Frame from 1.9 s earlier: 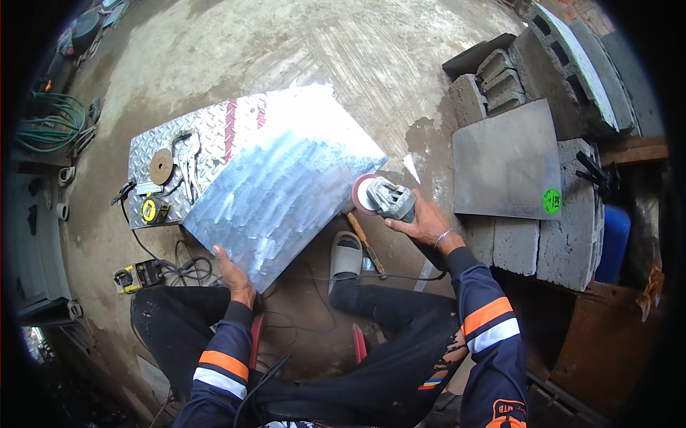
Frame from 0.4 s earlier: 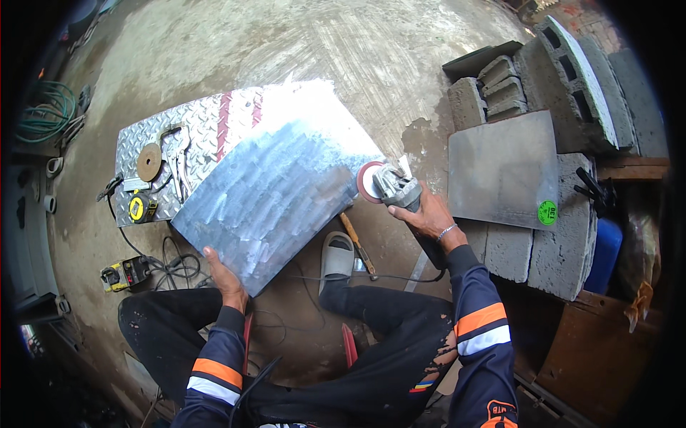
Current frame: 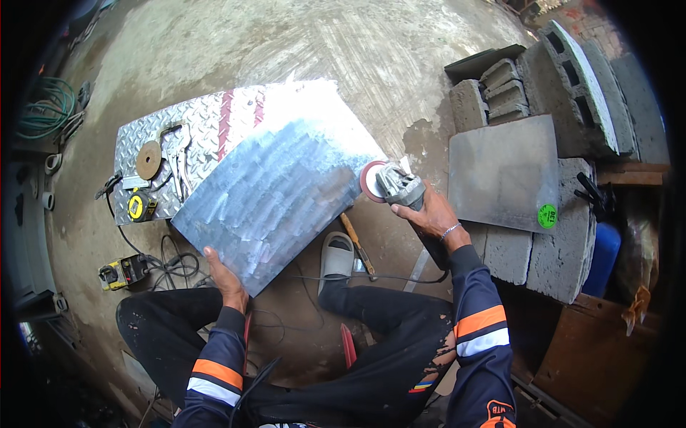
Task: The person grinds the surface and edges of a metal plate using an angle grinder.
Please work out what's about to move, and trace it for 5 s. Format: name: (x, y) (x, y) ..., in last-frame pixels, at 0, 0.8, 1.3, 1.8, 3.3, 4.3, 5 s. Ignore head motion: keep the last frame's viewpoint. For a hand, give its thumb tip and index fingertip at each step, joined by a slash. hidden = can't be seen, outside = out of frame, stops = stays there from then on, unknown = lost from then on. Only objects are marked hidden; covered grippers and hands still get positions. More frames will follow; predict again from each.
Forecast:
angle grinder with red disc: (400, 188) (405, 172) (411, 186) (408, 179) (405, 167) stops
right hand: (396, 206)/(418, 183) (396, 189)/(423, 169) (402, 202)/(428, 181) (397, 194)/(425, 176) (392, 182)/(422, 168) (383, 187)/(417, 169) (388, 183)/(418, 173)

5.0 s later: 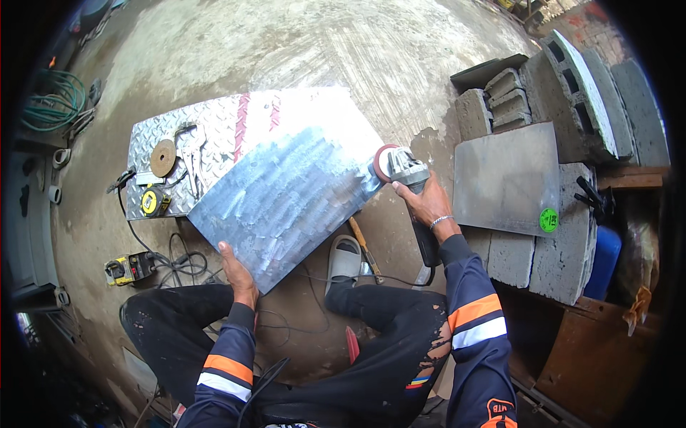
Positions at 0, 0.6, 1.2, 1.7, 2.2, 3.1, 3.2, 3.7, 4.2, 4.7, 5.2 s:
angle grinder with red disc: (408, 172) (416, 180) (391, 139) (419, 179) (405, 163) (379, 167) (394, 162) (379, 167) (363, 173) (379, 158) (397, 147)
right hand: (396, 187)/(425, 178) (404, 193)/(429, 181) (374, 147)/(405, 145) (405, 192)/(433, 181) (391, 176)/(423, 170) (366, 188)/(399, 169) (377, 181)/(411, 166) (369, 188)/(402, 169) (354, 196)/(386, 174) (365, 176)/(400, 163) (381, 158)/(415, 156)

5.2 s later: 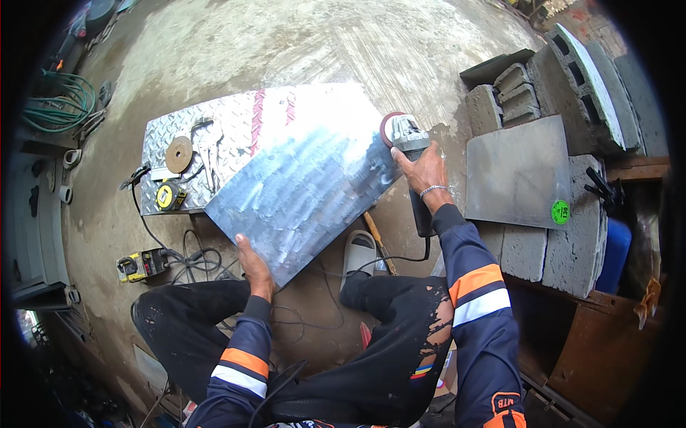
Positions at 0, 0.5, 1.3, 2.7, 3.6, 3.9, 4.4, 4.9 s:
angle grinder with red disc: (409, 141) (387, 142) (404, 146) (385, 108) (379, 101) (393, 113) (378, 127) (371, 129)
left hand: (236, 237)/(247, 229) (234, 239)/(246, 230) (239, 238)/(249, 230) (241, 241)/(256, 235) (245, 241)/(259, 235) (244, 241)/(261, 235) (242, 241)/(259, 234) (243, 240)/(255, 234)
right hand: (394, 152)/(427, 150) (373, 159)/(409, 146) (389, 155)/(421, 155) (366, 115)/(403, 118) (360, 109)/(400, 111) (373, 124)/(411, 120) (365, 146)/(401, 131) (358, 147)/(396, 133)

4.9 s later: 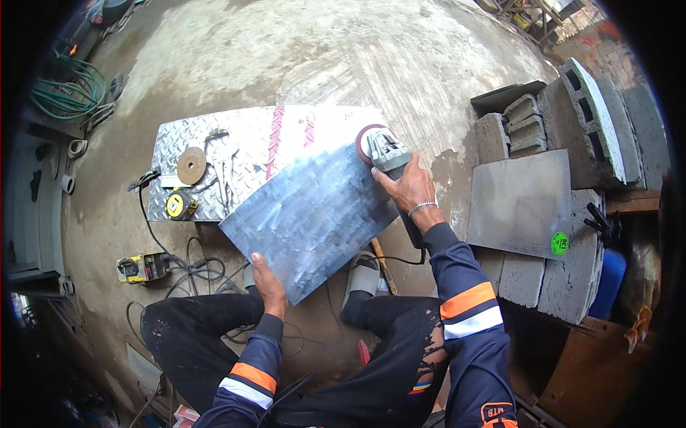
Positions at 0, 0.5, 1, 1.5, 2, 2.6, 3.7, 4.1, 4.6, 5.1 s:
angle grinder with red disc: (389, 156) (386, 142) (361, 167) (330, 178) (373, 140) (344, 157) (443, 190) (436, 194) (401, 217) (379, 188)
right hand: (376, 173)/(412, 162) (372, 156)/(408, 151) (349, 188)/(385, 169) (323, 202)/(357, 177) (357, 157)/(396, 149) (335, 178)/(371, 160) (428, 197)/(454, 194) (423, 209)/(448, 200) (395, 238)/(422, 212) (371, 207)/(405, 189)

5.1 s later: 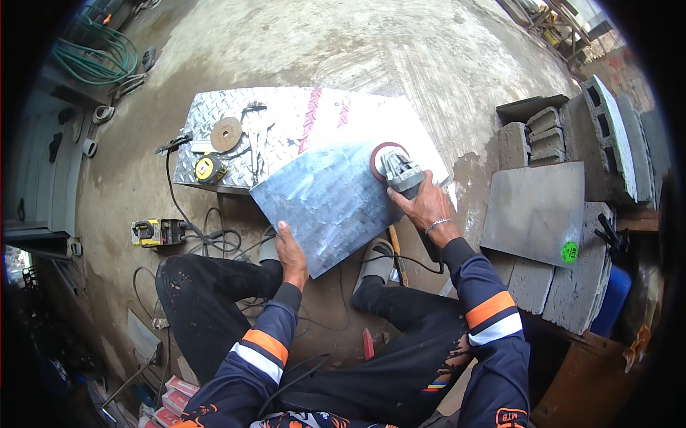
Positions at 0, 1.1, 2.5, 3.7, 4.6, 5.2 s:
angle grinder with red disc: (403, 174) (399, 168) (345, 197) (304, 198) (348, 157) (362, 142)
left hand: (278, 224)/(290, 221) (283, 223)/(292, 223) (285, 222)/(298, 225) (271, 223)/(296, 219) (263, 226)/(285, 219) (263, 226)/(284, 219)
right hand: (394, 192)/(427, 179) (386, 187)/(419, 172) (340, 223)/(372, 199) (302, 223)/(333, 193) (340, 179)/(376, 160) (351, 160)/(388, 150)

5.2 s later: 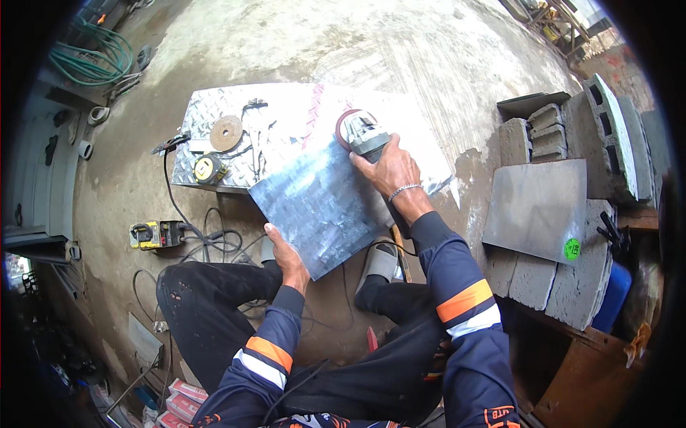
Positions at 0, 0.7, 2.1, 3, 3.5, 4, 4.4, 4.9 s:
angle grinder with red disc: (367, 139) (376, 214) (358, 248) (367, 242) (384, 241) (369, 251) (358, 260) (362, 254)
left hand: (265, 227)/(286, 218) (264, 221)/(290, 211) (257, 211)/(281, 205) (254, 209)/(278, 201) stops
right hand: (356, 158)/(393, 147) (368, 237)/(403, 214) (353, 274)/(383, 249) (362, 267)/(392, 245) (373, 267)/(403, 247) (366, 278)/(393, 255) (359, 287)/(383, 262) (363, 280)/(387, 257)

